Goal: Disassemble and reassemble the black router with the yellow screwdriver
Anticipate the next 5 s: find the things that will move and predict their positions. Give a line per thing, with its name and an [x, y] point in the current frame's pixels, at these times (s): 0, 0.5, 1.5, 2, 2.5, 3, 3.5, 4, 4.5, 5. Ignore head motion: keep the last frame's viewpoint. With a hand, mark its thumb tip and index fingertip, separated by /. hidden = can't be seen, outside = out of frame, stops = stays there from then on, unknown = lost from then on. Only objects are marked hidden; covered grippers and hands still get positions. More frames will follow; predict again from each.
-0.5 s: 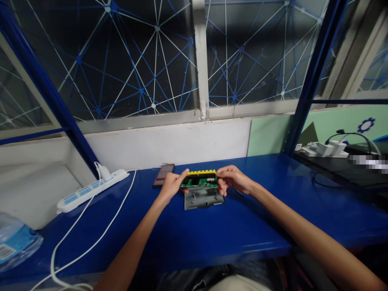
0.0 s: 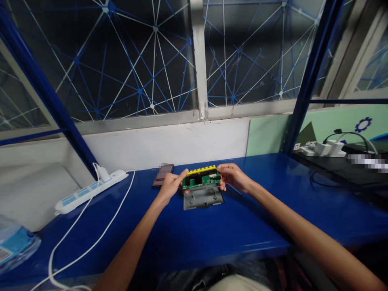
green router circuit board with yellow ports: [201, 177] [203, 178] [202, 173] [201, 175] [204, 185] [204, 197] [204, 199] [204, 197] [203, 198] [203, 201]
left hand: [188, 171]/[187, 189] [191, 173]/[191, 192] [190, 171]/[189, 185] [190, 173]/[193, 175] [197, 192]/[199, 179] [200, 212]/[200, 192] [199, 216]/[200, 194] [199, 213]/[201, 192] [200, 213]/[201, 192] [199, 217]/[201, 196]
right hand: [217, 170]/[221, 176] [216, 171]/[217, 175] [219, 164]/[214, 170] [213, 169]/[214, 175] [214, 190]/[210, 179] [216, 208]/[212, 191] [216, 211]/[214, 192] [216, 209]/[214, 191] [216, 209]/[214, 191] [215, 212]/[214, 194]

